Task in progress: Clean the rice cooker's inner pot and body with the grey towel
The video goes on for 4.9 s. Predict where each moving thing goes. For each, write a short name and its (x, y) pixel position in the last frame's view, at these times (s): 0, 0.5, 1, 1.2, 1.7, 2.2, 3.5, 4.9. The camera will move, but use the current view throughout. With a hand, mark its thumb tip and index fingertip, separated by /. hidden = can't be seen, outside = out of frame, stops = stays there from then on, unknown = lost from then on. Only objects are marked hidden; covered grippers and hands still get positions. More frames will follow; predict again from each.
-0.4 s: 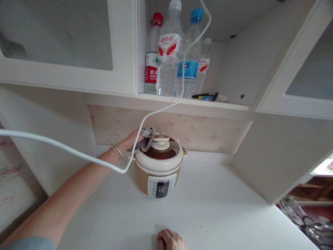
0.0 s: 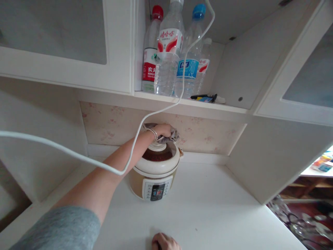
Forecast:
grey patterned towel: (168, 135) (181, 170) (146, 158) (141, 193) outside hidden (224, 238) outside
gold and cream rice cooker body: (155, 181) (155, 181) (155, 181) (155, 181) (155, 181) (155, 181) (160, 181) (214, 186)
cream and brown rice cooker lid: (158, 154) (158, 154) (158, 154) (158, 154) (158, 154) (158, 154) (163, 153) (220, 161)
left hand: (169, 137)/(171, 136) (186, 181)/(189, 178) (150, 164)/(151, 151) (144, 201)/(148, 179) outside outside (136, 161)/(136, 155) (151, 236)/(153, 238)

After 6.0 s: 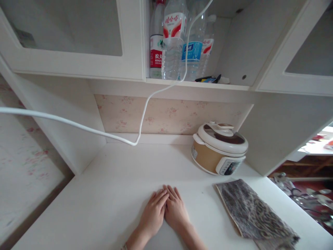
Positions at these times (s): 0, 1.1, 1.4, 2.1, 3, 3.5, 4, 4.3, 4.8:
gold and cream rice cooker body: (217, 158) (217, 158) (217, 158) (217, 158) (217, 158) (217, 158) (220, 157) (220, 157) (195, 157)
cream and brown rice cooker lid: (223, 138) (223, 138) (223, 138) (223, 138) (223, 138) (223, 138) (224, 137) (223, 137) (198, 137)
left hand: (164, 204)/(171, 193) (164, 203)/(171, 194) (163, 204)/(171, 195) (163, 204)/(171, 195) (163, 204)/(171, 195) (167, 194)/(173, 192) (202, 140)/(202, 146) (202, 139)/(205, 144) (173, 133)/(174, 138)
right hand: (164, 204)/(160, 191) (164, 204)/(159, 192) (164, 204)/(160, 192) (165, 204)/(160, 192) (165, 204)/(160, 192) (165, 204)/(160, 191) (164, 199)/(160, 193) (164, 199)/(160, 194) (167, 195)/(161, 191)

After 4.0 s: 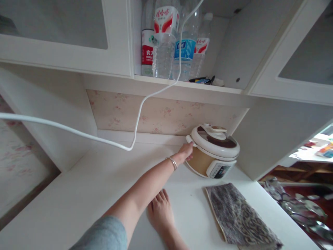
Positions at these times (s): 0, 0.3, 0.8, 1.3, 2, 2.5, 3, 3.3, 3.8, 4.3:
grey patterned towel: (239, 216) (239, 216) (239, 216) (239, 216) (239, 216) (215, 207) (198, 200) (188, 197) (179, 196) (80, 222)
gold and cream rice cooker body: (211, 160) (211, 160) (187, 159) (134, 154) (116, 153) stops
cream and brown rice cooker lid: (215, 140) (215, 140) (189, 139) (132, 132) (114, 131) stops
left hand: (194, 142)/(194, 148) (195, 140)/(197, 146) (166, 133)/(166, 139) (110, 131)/(110, 132) (97, 174)/(95, 177) (108, 193)/(108, 201) (102, 196)/(103, 204) (101, 197)/(101, 203) (105, 197)/(105, 206) (118, 212)/(118, 195)
right hand: (151, 200)/(147, 194) (150, 201)/(147, 195) (154, 197)/(149, 193) (153, 199)/(149, 193) (181, 187)/(178, 185) unknown

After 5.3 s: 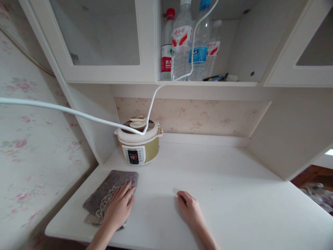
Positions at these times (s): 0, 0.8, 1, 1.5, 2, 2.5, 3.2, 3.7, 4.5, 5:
grey patterned towel: (110, 198) (112, 189) stops
left hand: (131, 197)/(135, 187) (156, 188)/(158, 189) (156, 189)/(157, 190) (155, 189)/(156, 192) (155, 189)/(157, 191) (156, 191)/(157, 194) (155, 192)/(156, 194) (155, 192)/(157, 193) (156, 191)/(158, 193) (157, 191)/(159, 195)
right hand: (180, 197)/(176, 197) (179, 196)/(175, 197) (178, 195)/(175, 196) (178, 195)/(175, 196) (178, 195)/(175, 197) (179, 196)/(175, 197) (178, 196)/(175, 197) (179, 196)/(175, 197) (174, 177)/(172, 177) (159, 127)/(157, 132)

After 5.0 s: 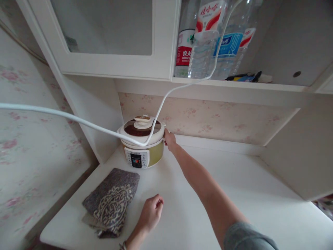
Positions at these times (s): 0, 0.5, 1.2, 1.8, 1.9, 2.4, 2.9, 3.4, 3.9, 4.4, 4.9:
gold and cream rice cooker body: (144, 151) (161, 155) (188, 162) stops
cream and brown rice cooker lid: (142, 130) (160, 133) (191, 139) (191, 138) (190, 139) (190, 139) (191, 135) (212, 125) (235, 146) (258, 167) (241, 164)
left hand: (161, 202)/(163, 206) (160, 201)/(161, 205) (167, 157)/(168, 155) (164, 138)/(166, 135) (164, 138)/(166, 134) (164, 137)/(166, 135) (164, 137)/(166, 135) (164, 136)/(165, 133) (164, 138)/(162, 133) (192, 164)/(174, 143) (188, 159)/(171, 141)

